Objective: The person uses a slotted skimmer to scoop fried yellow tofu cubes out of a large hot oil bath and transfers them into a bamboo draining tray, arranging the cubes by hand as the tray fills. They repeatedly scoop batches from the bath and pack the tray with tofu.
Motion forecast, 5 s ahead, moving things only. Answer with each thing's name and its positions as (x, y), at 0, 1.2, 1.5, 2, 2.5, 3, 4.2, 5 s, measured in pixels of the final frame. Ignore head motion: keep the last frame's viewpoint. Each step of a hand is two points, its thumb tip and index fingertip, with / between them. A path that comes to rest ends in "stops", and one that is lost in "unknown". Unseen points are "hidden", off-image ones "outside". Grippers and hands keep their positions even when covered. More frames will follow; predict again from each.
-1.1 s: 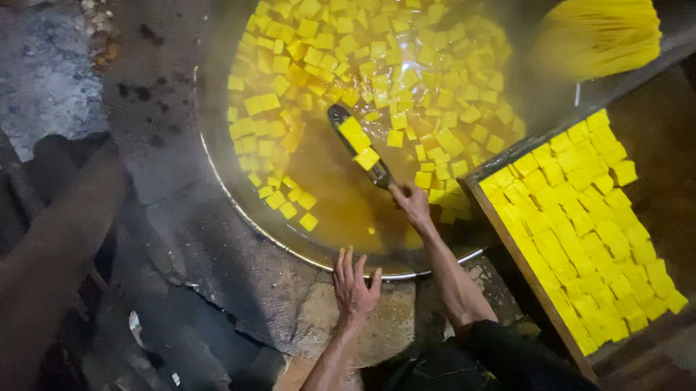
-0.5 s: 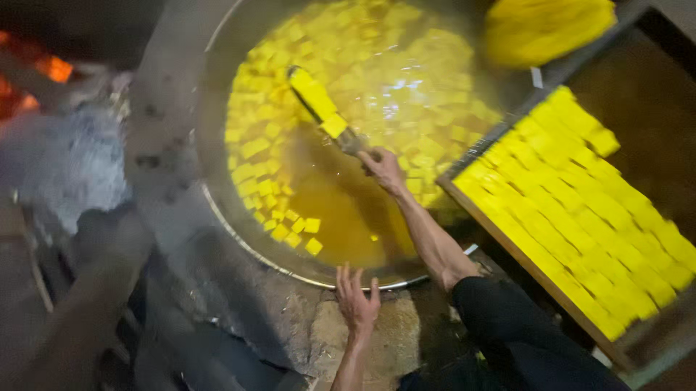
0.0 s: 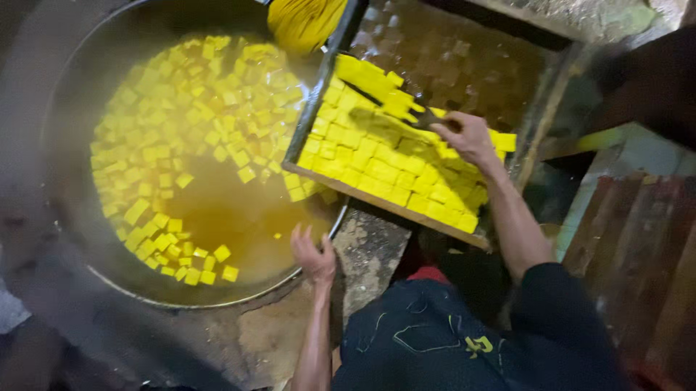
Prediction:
dark slotted skimmer: (397, 106) (349, 104) (253, 215) (225, 238) (234, 208) (249, 191) (465, 129) (569, 153)
scoop of yellow tofu cubes: hidden hidden hidden (200, 244) (219, 202) (242, 185) (464, 116) (466, 132)
left hand: (325, 234)/(308, 224) (285, 246)/(271, 242) (284, 251)/(267, 249) (300, 257)/(285, 255) (307, 261)/(295, 258) (307, 266)/(294, 263) (284, 256)/(272, 254) (492, 138)/(504, 117)
right hand: (434, 127)/(439, 123) (385, 152)/(386, 152) (283, 213)/(296, 205) (237, 236)/(251, 225) (246, 216)/(259, 214) (274, 208)/(284, 210) (518, 158)/(523, 155) (588, 203)/(590, 204)

